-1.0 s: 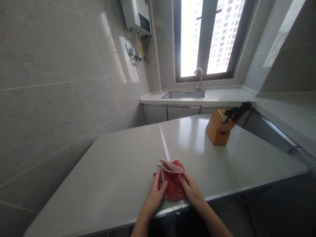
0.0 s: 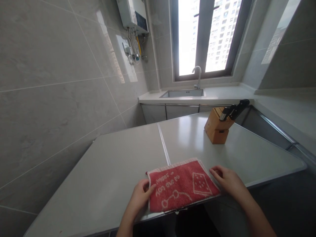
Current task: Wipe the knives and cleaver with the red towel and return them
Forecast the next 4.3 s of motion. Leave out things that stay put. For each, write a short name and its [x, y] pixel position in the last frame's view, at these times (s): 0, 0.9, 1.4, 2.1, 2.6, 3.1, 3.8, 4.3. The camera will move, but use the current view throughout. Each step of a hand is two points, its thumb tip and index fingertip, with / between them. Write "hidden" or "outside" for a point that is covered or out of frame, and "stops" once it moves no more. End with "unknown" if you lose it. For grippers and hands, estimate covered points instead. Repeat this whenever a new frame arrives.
red patterned towel: [182, 186] [181, 187] [181, 188] [185, 194] [184, 188] stops
left hand: [155, 184]/[155, 184] [160, 183]/[159, 188] [153, 191]/[153, 192] [153, 199]/[151, 199] [154, 173]/[152, 175] [152, 171]/[152, 173] [150, 176]/[152, 176] [146, 179]/[150, 176]
right hand: [210, 170]/[211, 174] [198, 162]/[190, 160] [206, 166]/[205, 168] [218, 184]/[216, 184] [200, 162]/[199, 163] [199, 161]/[199, 162] [185, 177]/[181, 174] [152, 210]/[153, 200]

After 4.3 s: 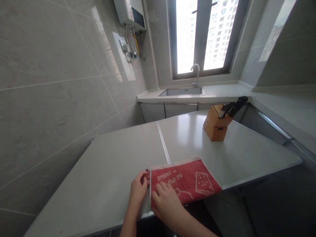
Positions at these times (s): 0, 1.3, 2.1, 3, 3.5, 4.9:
red patterned towel: [183, 183] [191, 181] [191, 181] [197, 179] [198, 178] [197, 176]
left hand: [146, 177]/[150, 174] [181, 194]/[182, 175] [183, 197]/[183, 177] [189, 194]/[187, 176] [193, 194]/[192, 176] [194, 194]/[190, 171]
right hand: [152, 207]/[153, 197] [198, 171]/[200, 180] [191, 174]/[188, 166] [206, 171]/[200, 162] [209, 172]/[202, 163] [206, 198]/[192, 178]

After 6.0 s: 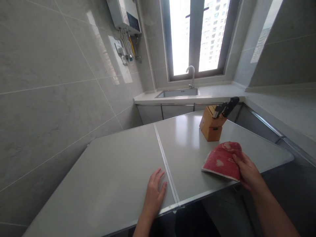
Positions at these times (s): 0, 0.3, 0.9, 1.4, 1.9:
red patterned towel: [223, 161] [226, 160] [230, 157] [235, 158] [235, 158]
left hand: [164, 182]/[165, 172] [166, 184]/[166, 174] [167, 185]/[167, 175] [166, 184]/[168, 177] [151, 179]/[148, 191]

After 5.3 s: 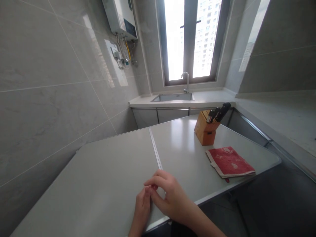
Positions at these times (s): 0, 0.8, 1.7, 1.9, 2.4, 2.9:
right hand: [151, 190]/[145, 189] [164, 184]/[158, 181] [164, 183]/[159, 183] [166, 182]/[162, 184] [174, 178]/[175, 189] [171, 177]/[176, 186]

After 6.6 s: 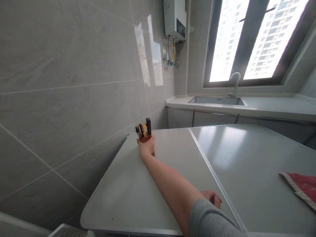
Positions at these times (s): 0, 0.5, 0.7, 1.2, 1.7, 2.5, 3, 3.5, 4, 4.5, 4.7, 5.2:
red patterned towel: [303, 189] [303, 189] [303, 189] [303, 189] [303, 189] outside [236, 166] [166, 184] [140, 182] stops
right hand: [139, 139]/[150, 134] [138, 145]/[152, 136] [144, 148]/[155, 136] [200, 155]/[197, 153] [314, 203]/[305, 199] outside [269, 179]/[259, 169] [216, 191]/[211, 189] [217, 167]/[216, 170] [219, 164]/[215, 166] stops

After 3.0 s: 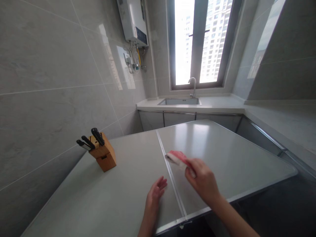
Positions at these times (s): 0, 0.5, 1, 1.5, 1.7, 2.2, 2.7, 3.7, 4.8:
red patterned towel: [180, 160] [114, 195] [83, 203] [78, 205] stops
wooden knife block with knives: [103, 153] [103, 153] [103, 153] [103, 153] [103, 153] [103, 153] [102, 151] [103, 153] [156, 144]
left hand: [157, 185]/[164, 180] [108, 191]/[106, 188] [75, 192]/[59, 189] [108, 182]/[106, 179] [106, 183]/[103, 181] [104, 180]/[104, 180] [109, 148]/[85, 148] [109, 146]/[95, 148] [163, 142]/[152, 139]
right hand: [189, 168]/[185, 161] [155, 190]/[152, 189] [166, 165]/[166, 168] [169, 161]/[167, 164] [168, 162]/[167, 164] [168, 162]/[166, 164] [168, 161]/[167, 164] [169, 162]/[167, 164] [157, 161]/[167, 144]

